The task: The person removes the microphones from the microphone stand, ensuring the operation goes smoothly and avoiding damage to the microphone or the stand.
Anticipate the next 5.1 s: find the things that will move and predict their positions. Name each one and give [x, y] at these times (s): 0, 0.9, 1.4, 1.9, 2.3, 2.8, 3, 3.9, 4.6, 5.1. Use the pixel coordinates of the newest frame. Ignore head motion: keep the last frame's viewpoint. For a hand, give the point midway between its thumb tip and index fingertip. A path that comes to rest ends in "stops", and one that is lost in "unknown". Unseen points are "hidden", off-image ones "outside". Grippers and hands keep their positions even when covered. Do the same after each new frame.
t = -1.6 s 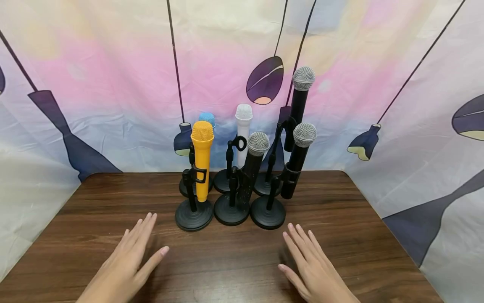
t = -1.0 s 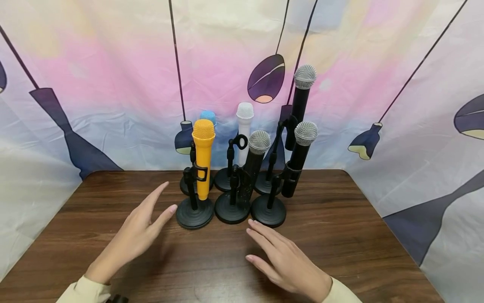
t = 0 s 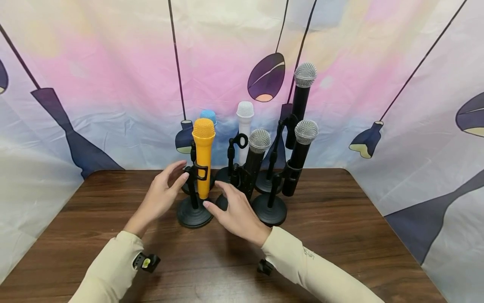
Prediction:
yellow microphone: [203, 156] [204, 156] [205, 157] [205, 161] [207, 166] [211, 173] [214, 177] [227, 184] [242, 189] [248, 190]
black microphone stand with wide clip: [194, 198] [194, 197] [194, 198] [194, 203] [195, 210] [198, 217] [200, 221] [211, 230] [222, 234] [228, 235]
left hand: [181, 167] [186, 170] [187, 173] [188, 178] [189, 185] [193, 194] [196, 198] [208, 207] [221, 211] [227, 212]
right hand: [203, 191] [194, 165] [191, 169] [193, 173] [195, 179] [198, 186] [201, 190] [215, 200] [228, 204] [234, 205]

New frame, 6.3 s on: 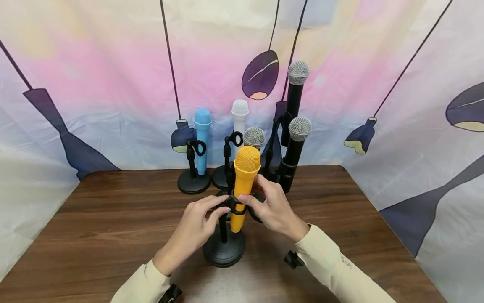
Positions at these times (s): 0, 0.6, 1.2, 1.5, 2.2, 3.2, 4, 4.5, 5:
yellow microphone: [243, 188] [243, 187] [242, 185] [242, 184] [242, 183] [243, 180] [243, 177] stops

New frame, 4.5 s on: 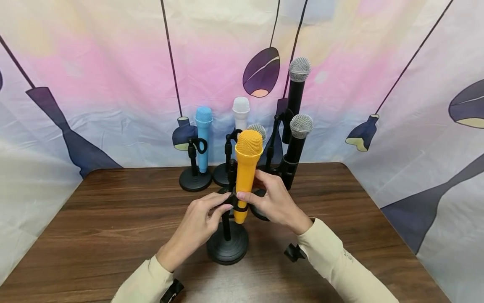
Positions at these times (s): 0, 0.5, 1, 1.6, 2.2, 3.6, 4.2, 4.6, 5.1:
yellow microphone: [245, 175] [245, 172] [246, 169] [246, 170] [247, 166] [249, 156] stops

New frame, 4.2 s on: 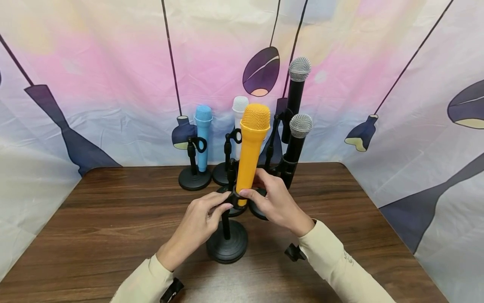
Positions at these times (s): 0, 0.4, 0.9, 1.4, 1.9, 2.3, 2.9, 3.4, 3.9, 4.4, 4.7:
yellow microphone: [249, 156] [249, 153] [249, 154] [249, 149] [252, 134] [256, 132] [270, 143] [277, 155] [288, 169] [303, 183] [309, 190]
black microphone stand with wide clip: [226, 230] [226, 230] [226, 230] [226, 229] [226, 230] [226, 230] [226, 230] [226, 229] [218, 230] [208, 227] [199, 225]
left hand: [226, 200] [226, 199] [226, 199] [226, 200] [226, 200] [226, 199] [224, 203] [224, 207] [215, 207] [202, 203] [192, 200]
right hand: [235, 186] [234, 183] [234, 186] [235, 182] [237, 171] [243, 170] [259, 178] [268, 188] [281, 197] [295, 209] [303, 215]

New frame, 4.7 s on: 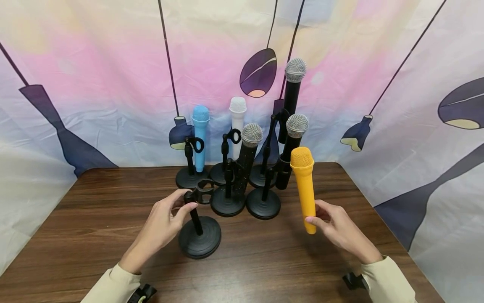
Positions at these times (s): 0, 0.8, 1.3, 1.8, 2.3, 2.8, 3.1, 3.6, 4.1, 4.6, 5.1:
yellow microphone: [306, 189] [315, 195] [312, 200] [311, 203] [311, 207] stops
black microphone stand with wide clip: [197, 225] [175, 216] [165, 207] [157, 198] [152, 190] [149, 183] stops
left hand: [190, 200] [165, 190] [153, 179] [143, 169] [137, 161] [133, 154] [133, 154] [131, 156] [124, 171] [163, 189] [181, 174]
right hand: [299, 214] [311, 215] [310, 217] [309, 221] [310, 225] [309, 226] [308, 225] [310, 221] [314, 214] [301, 214] [269, 226]

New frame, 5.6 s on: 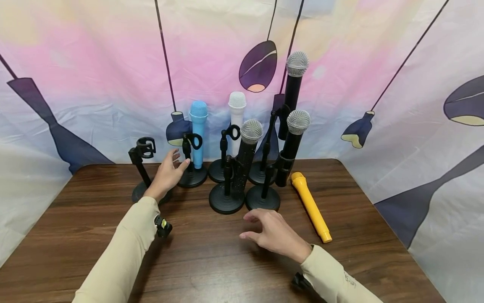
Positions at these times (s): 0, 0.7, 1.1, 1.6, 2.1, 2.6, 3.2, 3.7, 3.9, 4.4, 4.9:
blue microphone: [198, 132] [198, 133] [198, 137] [199, 143] [198, 150] [197, 161] [202, 176] [212, 187] [216, 189] [228, 193] [237, 192]
black microphone stand with ring clamp: [188, 161] [189, 162] [188, 166] [189, 174] [188, 182] [186, 192] [190, 208] [198, 220] [201, 223] [211, 226] [219, 228]
left hand: [176, 152] [180, 144] [182, 147] [181, 154] [181, 163] [181, 179] [185, 193] [194, 204] [199, 209] [209, 212] [216, 216]
right hand: [236, 228] [215, 224] [212, 220] [206, 211] [203, 201] [202, 189] [202, 182] [202, 185] [206, 188] [218, 190] [228, 189]

